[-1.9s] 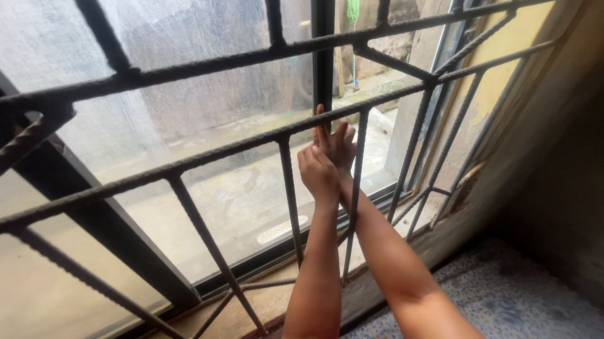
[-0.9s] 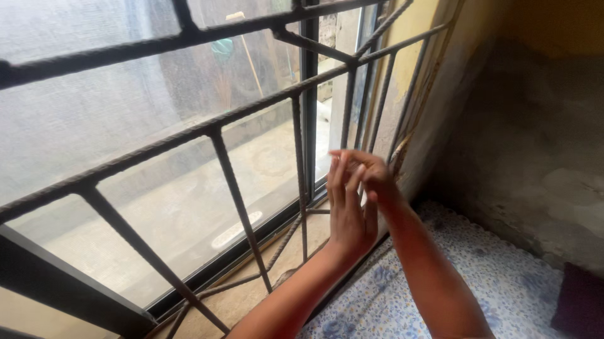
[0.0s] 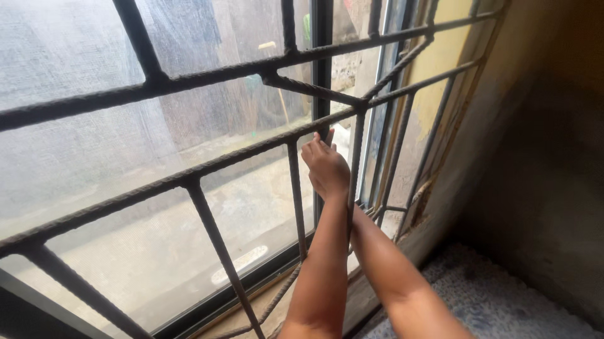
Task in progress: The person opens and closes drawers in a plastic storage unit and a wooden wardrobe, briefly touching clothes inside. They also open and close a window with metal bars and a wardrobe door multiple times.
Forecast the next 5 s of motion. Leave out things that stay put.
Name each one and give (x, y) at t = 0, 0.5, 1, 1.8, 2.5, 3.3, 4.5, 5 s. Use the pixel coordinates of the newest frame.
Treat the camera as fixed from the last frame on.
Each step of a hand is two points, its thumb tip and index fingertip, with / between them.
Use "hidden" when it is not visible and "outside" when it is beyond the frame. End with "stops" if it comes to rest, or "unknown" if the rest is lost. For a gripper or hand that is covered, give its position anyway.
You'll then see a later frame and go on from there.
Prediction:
black-framed sliding window pane: (175, 137) (177, 124) (186, 134) (207, 140) (230, 112) (241, 122) (233, 183) (233, 183)
left hand: (326, 143)/(321, 136) (332, 136)/(357, 129) (336, 140)/(328, 130) (353, 143)/(345, 132) (364, 138)/(362, 129) (389, 150)/(388, 145) (343, 186)/(347, 194) outside/(296, 326)
right hand: (322, 167)/(334, 148) (329, 139)/(359, 126) (341, 166)/(331, 165) (390, 188)/(385, 182) (371, 129)/(387, 136) (387, 115)/(393, 111) (359, 259)/(357, 253) outside

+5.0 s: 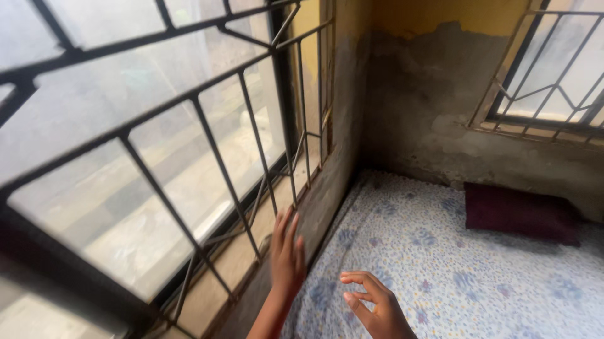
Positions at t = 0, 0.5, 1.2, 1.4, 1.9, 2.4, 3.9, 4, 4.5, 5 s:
left hand: (298, 241)/(296, 221) outside outside outside outside outside unknown
right hand: (346, 296)/(341, 280) outside outside outside outside outside unknown

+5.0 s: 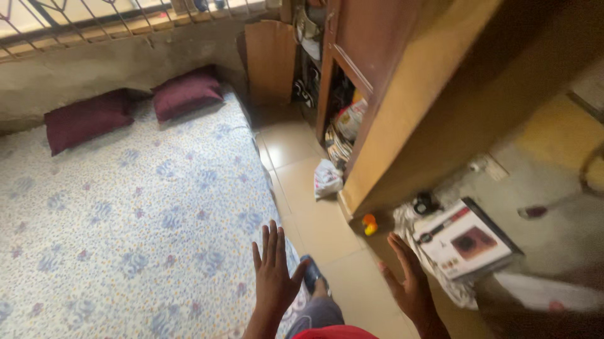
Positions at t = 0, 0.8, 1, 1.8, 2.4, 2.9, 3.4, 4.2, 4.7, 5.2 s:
brown wooden wardrobe door: (370, 38) (370, 38) (370, 38) (370, 38) (435, 28) (412, 116) (438, 159) (497, 167) (508, 143) (507, 166)
left hand: (307, 261)/(278, 229) (327, 103)/(306, 61) (314, 69)/(291, 27) (295, 27)/(304, 13) (333, 43)/(348, 36) (351, 73)/(366, 74) (339, 88)/(355, 90) (334, 113)/(353, 116) (408, 134)/(425, 136) (413, 133)/(426, 140)
right hand: (383, 265)/(393, 238) (330, 95)/(311, 69) (314, 56)/(297, 37) (338, 57)/(348, 62) (342, 75)/(349, 81) (305, 120)/(308, 133) (332, 150)/(321, 161) (370, 160)/(376, 187) (373, 152)/(386, 184) (377, 177)/(385, 209)

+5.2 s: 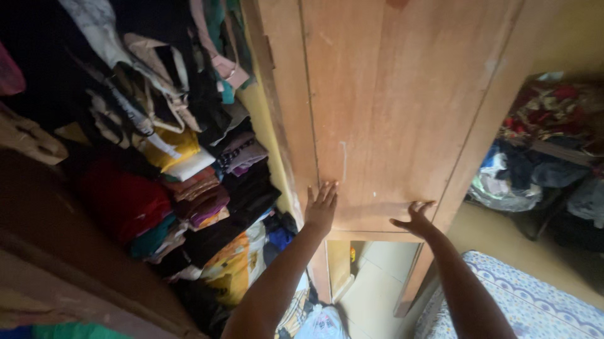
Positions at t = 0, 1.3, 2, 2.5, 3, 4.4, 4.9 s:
brown wooden wardrobe door: (396, 108) (198, 284) hidden hidden hidden hidden hidden
left hand: (331, 210)/(335, 194) outside unknown
right hand: (387, 222)/(413, 197) outside unknown

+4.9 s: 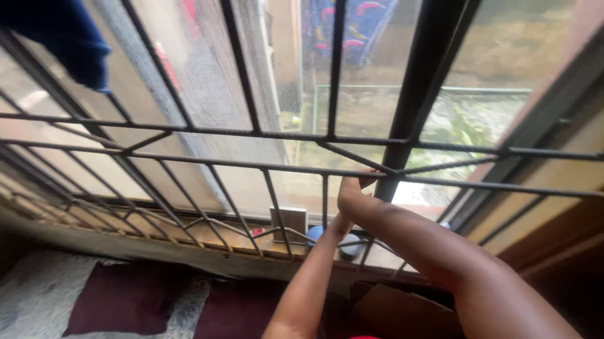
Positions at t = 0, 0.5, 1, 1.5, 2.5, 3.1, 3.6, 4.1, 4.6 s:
black-framed sliding window pane: (264, 99) (244, 90) (256, 106) (265, 94) (306, 103) (313, 103) (288, 142) stops
left hand: (364, 204)/(371, 196) (370, 278)/(367, 260) (398, 206)/(393, 191) (397, 204)/(400, 189) (435, 200)/(433, 192) (410, 226)/(417, 216) (344, 318)/(333, 279) outside outside
right hand: (368, 200)/(373, 179) (383, 268)/(381, 259) (437, 207)/(411, 192) (399, 185)/(406, 187) (447, 232)/(449, 227) (440, 223)/(444, 214) (391, 311)/(387, 261) (356, 314)/(340, 259) (324, 336)/(303, 279)

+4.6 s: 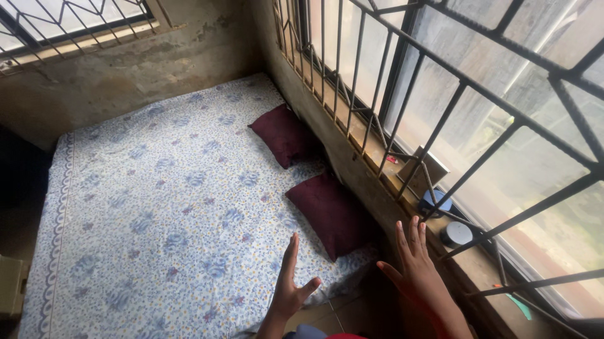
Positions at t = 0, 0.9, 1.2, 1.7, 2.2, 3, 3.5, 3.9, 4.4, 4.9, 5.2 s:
left hand: (320, 281)/(294, 236) (258, 264)/(245, 219) (231, 268)/(217, 224) (152, 258)/(113, 248) (127, 299)/(77, 312) outside outside outside outside outside outside
right hand: (378, 264)/(398, 219) (327, 251)/(366, 215) (300, 240)/(333, 203) (247, 236)/(257, 195) (216, 227)/(212, 190) (93, 322)/(60, 296) outside outside outside outside outside

